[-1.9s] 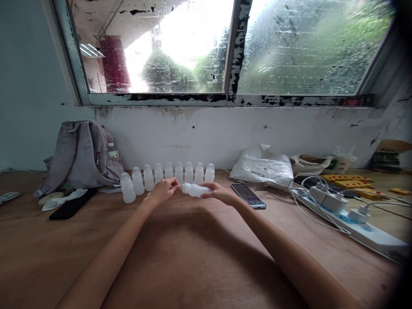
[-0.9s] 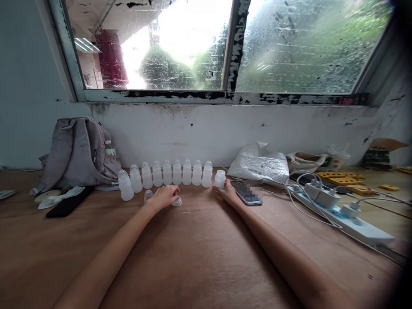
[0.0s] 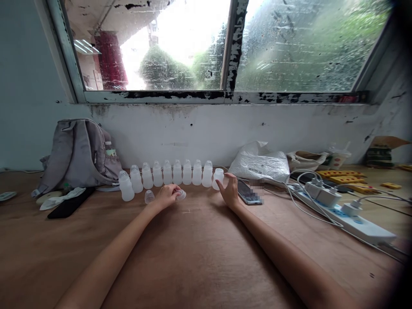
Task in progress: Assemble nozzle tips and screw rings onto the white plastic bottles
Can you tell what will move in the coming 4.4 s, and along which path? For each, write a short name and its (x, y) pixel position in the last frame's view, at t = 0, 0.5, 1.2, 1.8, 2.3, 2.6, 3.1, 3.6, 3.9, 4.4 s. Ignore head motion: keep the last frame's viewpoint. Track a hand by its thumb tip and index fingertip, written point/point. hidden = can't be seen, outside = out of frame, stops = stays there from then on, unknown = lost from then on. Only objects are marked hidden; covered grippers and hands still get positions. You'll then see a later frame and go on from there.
white plastic bottle: (207, 173) (207, 173) (207, 173) (207, 173) (207, 173) (205, 177) (186, 186) (184, 189) (182, 192) (181, 191)
white screw ring: (182, 196) (188, 199) (200, 196) (210, 195) stops
clear dome cap: (208, 163) (208, 163) (208, 163) (208, 163) (208, 163) (208, 167) (174, 168) (172, 184) stops
left hand: (179, 192)/(181, 191) (184, 197)/(186, 195) (180, 200)/(179, 190) (152, 197)/(153, 193) (155, 189)/(156, 185) (174, 181)/(175, 171) (185, 178)/(185, 172) (174, 175)/(175, 182) (171, 178)/(170, 186) (173, 174)/(169, 183)
right hand: (217, 181)/(223, 174) (185, 205)/(186, 198) (200, 200)/(202, 197) (211, 193)/(214, 192) (207, 171)/(209, 161) (204, 172)/(207, 162) (187, 181)/(185, 166) (187, 199)/(185, 191) (185, 204)/(185, 198) (179, 204)/(179, 194)

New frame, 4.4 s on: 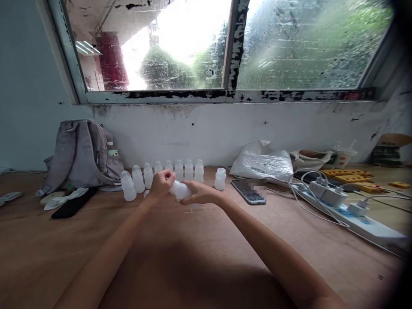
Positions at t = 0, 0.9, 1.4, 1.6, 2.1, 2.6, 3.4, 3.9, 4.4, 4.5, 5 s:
white plastic bottle: (183, 191) (190, 198) (180, 194) (178, 194) (197, 219) (211, 199) (207, 220) (211, 217) (197, 213) (197, 209) (200, 201)
clear dome cap: (173, 185) (173, 187) (172, 186) (170, 187) (174, 194) (162, 193) (159, 196) stops
clear nozzle tip: hidden hidden hidden hidden (179, 198) (210, 179) hidden hidden hidden hidden (187, 195)
white screw ring: hidden hidden hidden hidden (182, 203) (210, 185) (194, 209) (195, 208) (190, 209) (190, 205) (191, 197)
left hand: (175, 174)/(171, 183) (173, 175)/(173, 186) (171, 176)/(172, 184) (169, 175)/(171, 184) (171, 176)/(172, 188) (168, 189)/(164, 191) (195, 209)/(194, 203) (199, 216)/(193, 206) (192, 221)/(192, 213) (196, 218)/(195, 209) (191, 194)/(191, 194)
right hand: (181, 204)/(181, 194) (183, 207)/(180, 201) (183, 206)/(184, 194) (181, 206)/(182, 194) (193, 217)/(185, 222) (206, 192)/(206, 195) (201, 211)/(193, 217) (205, 214)/(196, 221) (201, 221)/(195, 207) (200, 218)/(194, 205) (198, 212)/(197, 198)

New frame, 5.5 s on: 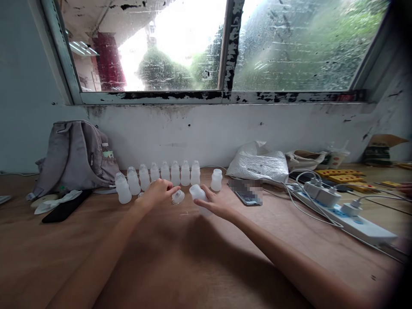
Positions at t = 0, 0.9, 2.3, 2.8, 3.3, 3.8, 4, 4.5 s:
white plastic bottle: (200, 199) (202, 180) (205, 178) stops
clear nozzle tip: (176, 195) (171, 204) (189, 207) (190, 209) (189, 210) (192, 208) (187, 200) (184, 201)
white screw ring: (178, 197) (170, 210) (192, 207) (194, 210) (192, 211) (196, 209) (198, 202) (210, 193)
left hand: (180, 188)/(170, 198) (175, 204)/(168, 204) (189, 209)/(188, 206) (188, 209)/(189, 210) (186, 209)/(189, 210) (189, 208)/(192, 205) (186, 204)/(185, 198) (186, 201)/(184, 197)
right hand: (196, 202)/(195, 194) (204, 177)/(206, 172) (191, 214)/(189, 203) (192, 216)/(189, 205) (192, 218)/(191, 209) (195, 213)/(197, 213) (198, 205)/(196, 202) (209, 197)/(210, 188)

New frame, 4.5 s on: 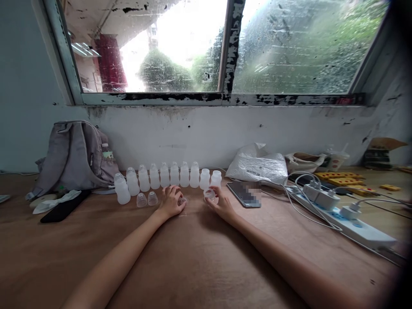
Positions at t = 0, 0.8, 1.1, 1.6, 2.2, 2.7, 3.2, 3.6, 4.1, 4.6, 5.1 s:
white plastic bottle: (194, 175) (194, 175) (194, 175) (194, 175) (194, 175) (183, 180) (189, 198) (189, 207) (194, 206) (189, 205) (173, 214)
white screw ring: (209, 194) (217, 197) hidden hidden hidden (217, 200) stops
clear dome cap: (195, 165) (195, 165) (195, 165) (195, 165) (195, 165) (191, 170) (190, 176) (189, 185) (195, 184) (195, 182) (198, 176)
white screw ring: hidden hidden hidden hidden hidden hidden hidden hidden hidden (194, 189) (181, 202)
left hand: (185, 202)/(183, 198) (184, 203)/(182, 199) (184, 204)/(182, 200) (184, 203)/(182, 200) (184, 199)/(184, 190) (189, 187)/(184, 176) (197, 189)/(195, 192) (196, 199)/(193, 197) (204, 199)/(201, 197) (197, 196)/(197, 198) (183, 213)/(178, 206)
right hand: (208, 199)/(209, 190) (214, 204)/(209, 192) (210, 206)/(205, 198) (210, 207)/(205, 200) (194, 172)/(195, 162) (189, 172)/(189, 166) (189, 170)/(187, 171) (184, 181)/(186, 184) (195, 178)/(200, 184) (196, 173)/(198, 181) (198, 168)/(199, 177)

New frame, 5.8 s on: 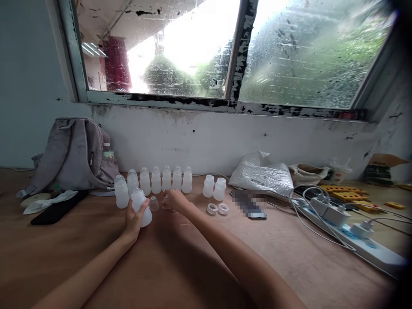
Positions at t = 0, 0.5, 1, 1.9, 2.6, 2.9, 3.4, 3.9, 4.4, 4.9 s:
white plastic bottle: (142, 210) (145, 211) (189, 222) (201, 229) (201, 235) (200, 240) (201, 240) (201, 240) (198, 223) (198, 223)
clear nozzle tip: (136, 191) (140, 191) (170, 206) (178, 225) hidden hidden hidden hidden (172, 220) (172, 222)
white screw ring: (138, 197) (142, 197) (174, 211) (184, 226) (182, 234) (181, 241) (183, 243) (180, 241) (179, 222) (180, 223)
left hand: (148, 200)/(144, 198) (145, 201)/(145, 196) (181, 216)/(184, 212) (182, 229)/(180, 229) (184, 245)/(185, 226) (189, 253)/(183, 232) (191, 254)/(183, 234) (185, 240)/(181, 251) (175, 219)/(176, 218) (172, 218)/(168, 229)
right hand: (165, 204)/(163, 197) (158, 202)/(161, 196) (191, 231)/(193, 217) (209, 214)/(205, 230) (209, 219)/(207, 237) (208, 221)/(208, 237) (208, 220)/(208, 231) (206, 227)/(208, 234) (206, 230)/(202, 215) (208, 229)/(203, 213)

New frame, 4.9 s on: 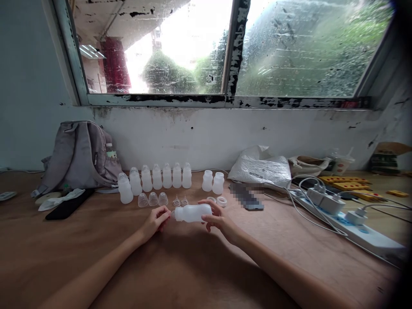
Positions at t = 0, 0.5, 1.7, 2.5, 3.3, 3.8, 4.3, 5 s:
white plastic bottle: (194, 213) (196, 212) (202, 210) (196, 178) stops
clear nozzle tip: (171, 214) (163, 209) (167, 219) (168, 218) (166, 213) (171, 214) stops
white screw ring: (178, 214) (166, 212) (168, 224) (169, 223) (167, 215) (175, 216) stops
left hand: (172, 210)/(168, 220) (165, 205)/(157, 218) (171, 211)/(168, 215) (173, 216)/(171, 214) (172, 216)/(171, 210) (172, 214)/(173, 211) stops
right hand: (204, 218)/(200, 205) (201, 221)/(205, 209) (200, 218)/(204, 196) (196, 173)/(199, 174) (187, 187)/(184, 187) (173, 224)/(172, 210) (175, 224)/(172, 213) (176, 226)/(171, 212)

